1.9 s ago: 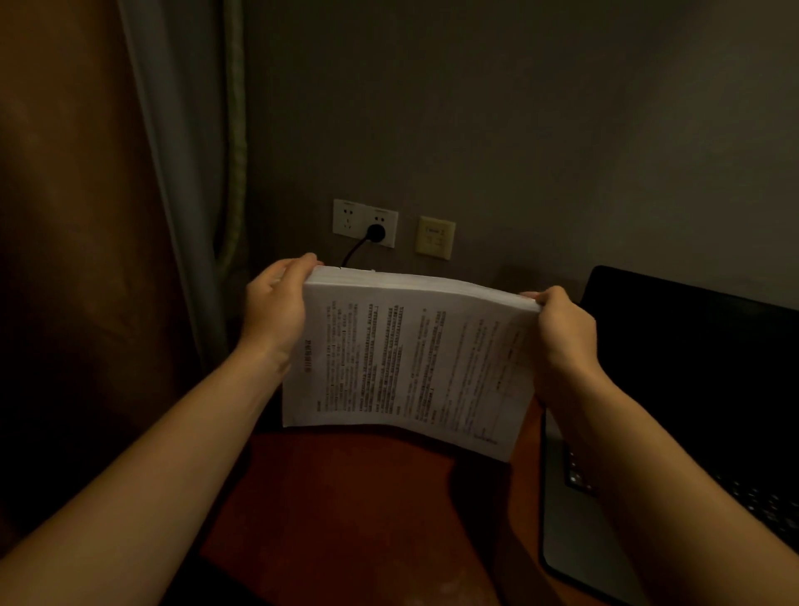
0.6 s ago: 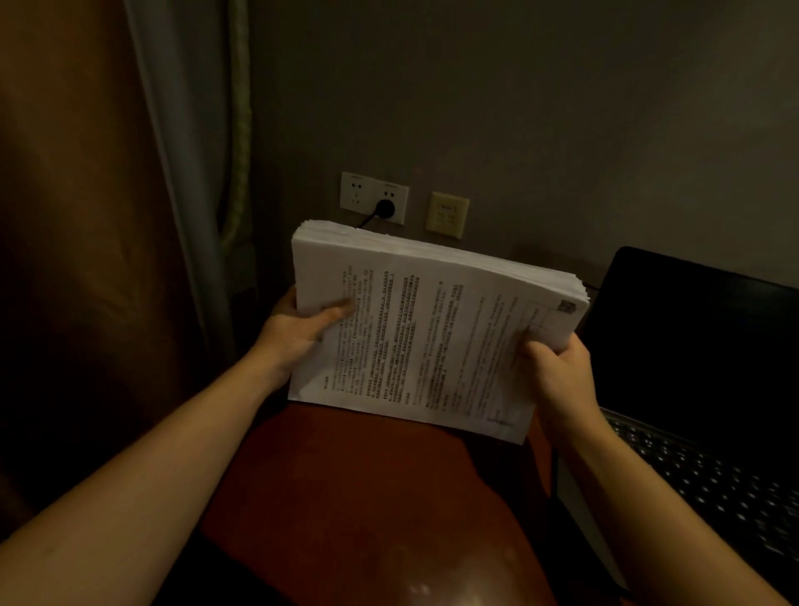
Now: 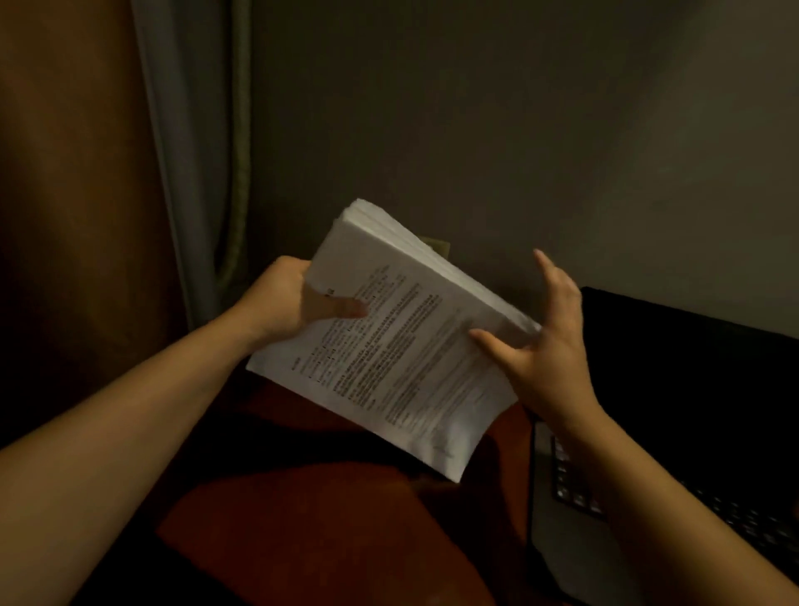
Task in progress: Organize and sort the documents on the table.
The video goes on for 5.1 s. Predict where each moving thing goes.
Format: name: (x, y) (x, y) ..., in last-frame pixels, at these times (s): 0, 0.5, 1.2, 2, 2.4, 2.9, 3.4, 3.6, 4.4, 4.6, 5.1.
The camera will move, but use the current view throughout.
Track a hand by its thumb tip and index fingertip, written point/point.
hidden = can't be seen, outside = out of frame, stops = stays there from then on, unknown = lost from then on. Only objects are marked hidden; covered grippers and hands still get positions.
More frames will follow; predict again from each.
thick stack of printed papers: (397, 340) (430, 344) (426, 314) (418, 345) (401, 346) (326, 436) (328, 408) (328, 404) (320, 400) (344, 410) (344, 410)
left hand: (366, 308)/(358, 290) (411, 288)/(417, 262) (389, 295)/(388, 304) (325, 332)/(343, 336) (321, 310)/(338, 322) (286, 386)/(276, 355) (291, 366)/(305, 357) (293, 362)/(307, 353) (394, 415)/(388, 365) (482, 446)/(477, 386) outside
right hand: (472, 330)/(538, 251) (459, 312)/(461, 288) (475, 304)/(462, 309) (482, 364)/(472, 351) (469, 335)/(463, 343) (397, 417)/(421, 382) (376, 413)/(389, 387) (376, 409)/(389, 383) (424, 416)/(449, 385) (514, 447)/(538, 411) outside

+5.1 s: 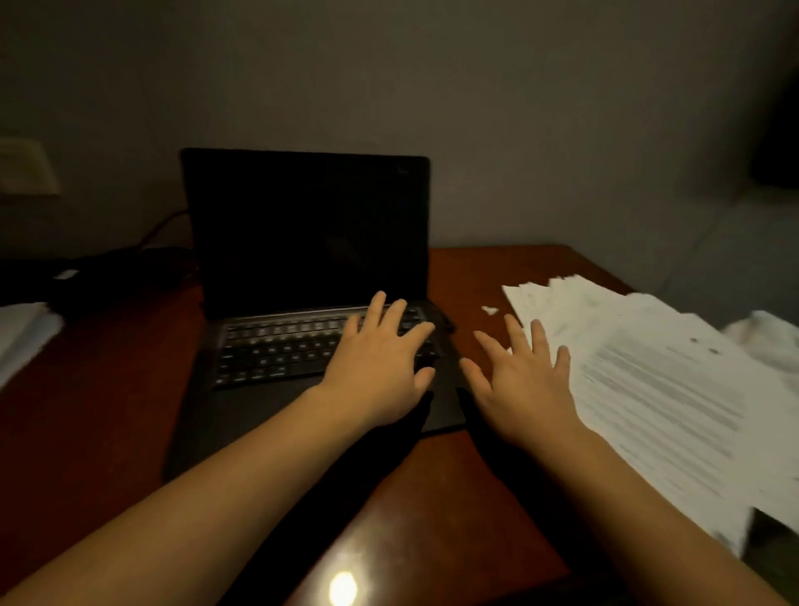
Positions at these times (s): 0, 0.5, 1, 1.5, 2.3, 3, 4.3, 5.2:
stapled documents with QR codes: (662, 400) (662, 400) (674, 403) (662, 380) (247, 433) (142, 448) (118, 419) (115, 399)
left hand: (437, 361)/(434, 312) (570, 371)/(545, 342) (573, 362)/(567, 360) (547, 361)/(553, 344) (134, 407)/(93, 324) (231, 552)/(224, 421) (224, 460)/(243, 392) (161, 404)/(143, 335)
right hand: (462, 352)/(475, 322) (607, 378)/(606, 354) (619, 363)/(616, 349) (611, 370)/(608, 349) (257, 418)/(273, 366) (291, 469)/(303, 405) (255, 413)/(267, 334) (252, 436)/(283, 322)

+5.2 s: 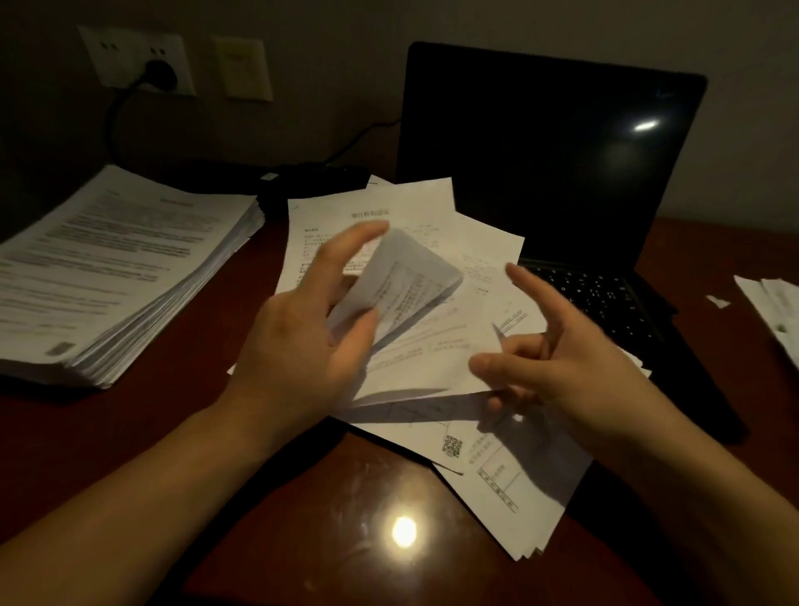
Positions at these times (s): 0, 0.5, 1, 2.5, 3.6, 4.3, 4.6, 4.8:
stapled documents with QR codes: (375, 287) (390, 289) (390, 282) (423, 293) (427, 291) (434, 288) (428, 289) (431, 297)
left hand: (381, 309)/(389, 229) (411, 340)/(407, 341) (421, 357)/(444, 303) (442, 405)/(452, 353) (413, 332)/(440, 272) (436, 350)/(431, 318) (444, 362)/(437, 238) (433, 373)/(482, 317)
right hand: (472, 371)/(505, 252) (479, 342)/(513, 259) (494, 339)/(521, 246) (501, 324)/(552, 234) (505, 320)/(546, 238) (531, 303)/(569, 222) (553, 297)/(568, 240) (547, 333)/(570, 275)

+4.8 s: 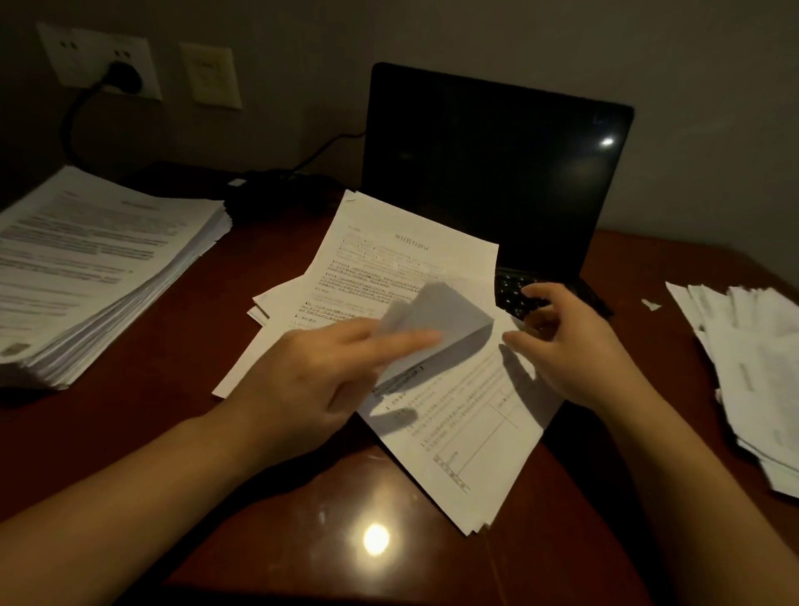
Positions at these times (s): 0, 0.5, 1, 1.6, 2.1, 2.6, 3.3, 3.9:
stapled documents with QR codes: (387, 297) (334, 334) (298, 351) (305, 346) (310, 337) stops
left hand: (389, 367)/(432, 315) (400, 392)/(428, 358) (330, 407)/(375, 381) (385, 490)/(412, 346) (379, 469)/(408, 347) (386, 392)/(377, 400) (363, 373)/(369, 376) (383, 442)/(395, 382)
right hand: (497, 332)/(519, 280) (490, 355)/(518, 279) (467, 360)/(495, 278) (439, 364)/(462, 268) (460, 322)/(463, 274) (461, 329)/(471, 275) (448, 375)/(467, 276) (430, 378)/(458, 273)

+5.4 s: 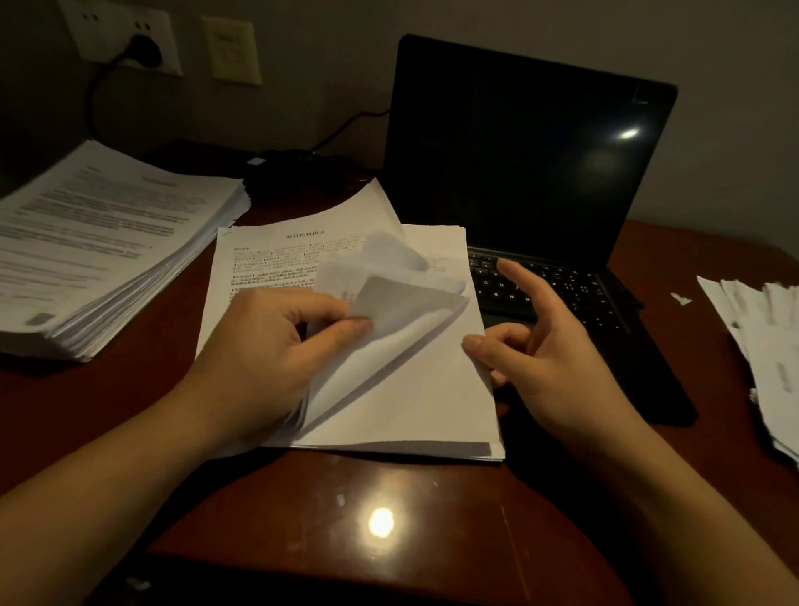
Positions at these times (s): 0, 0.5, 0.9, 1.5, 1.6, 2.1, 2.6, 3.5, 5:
stapled documents with QR codes: (327, 312) (329, 321) (335, 330) (346, 324) (358, 294) (395, 226) (420, 141) (369, 145) (38, 230)
left hand: (369, 325)/(376, 337) (404, 359)/(342, 193) (424, 470)/(435, 289) (372, 327)/(372, 348) (322, 268)/(335, 296) (305, 220)/(302, 191) (332, 125)/(325, 99) (252, 149)/(251, 120) (247, 255)/(255, 222)
right hand: (466, 338)/(503, 251) (467, 315)/(509, 229) (460, 314)/(507, 232) (419, 305)/(471, 181) (432, 286)/(508, 170) (481, 255)/(564, 154) (500, 164)/(530, 120) (449, 175)/(442, 162) (338, 297)/(344, 277)

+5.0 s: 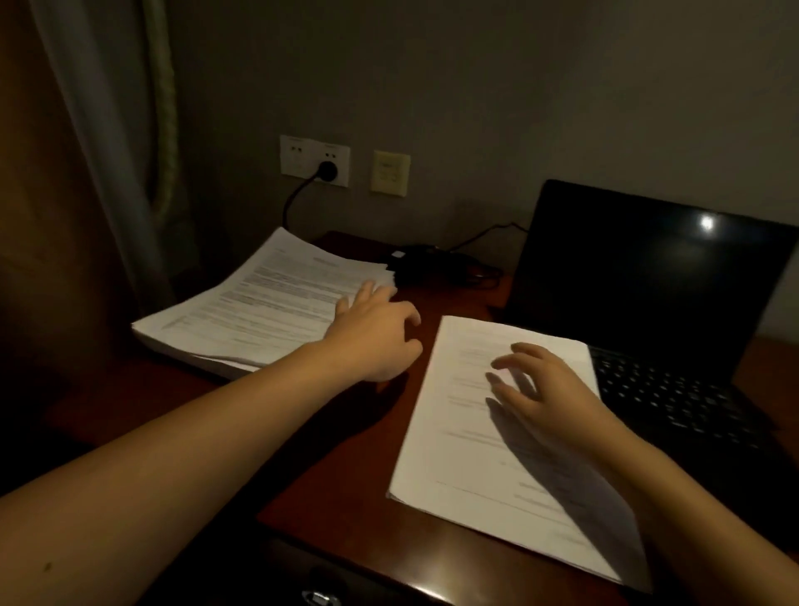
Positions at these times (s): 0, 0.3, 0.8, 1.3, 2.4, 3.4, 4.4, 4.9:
thin bundle of printed sheets: (512, 437) (537, 447) (576, 477) (619, 408) (570, 318) (546, 229) (351, 271) (272, 296)
left hand: (421, 338)/(423, 311) (486, 335)/(465, 304) (550, 363)/(528, 374) (469, 289)/(419, 245) (450, 297)/(448, 311) (440, 258)/(438, 235) (299, 255)/(315, 212) (246, 291)/(253, 280)
right hand: (490, 382)/(489, 364) (575, 422)/(567, 391) (550, 364)/(534, 301) (674, 369)/(684, 372) (624, 355)/(610, 346) (578, 281)/(593, 255) (424, 297)/(420, 277) (323, 323)/(335, 307)

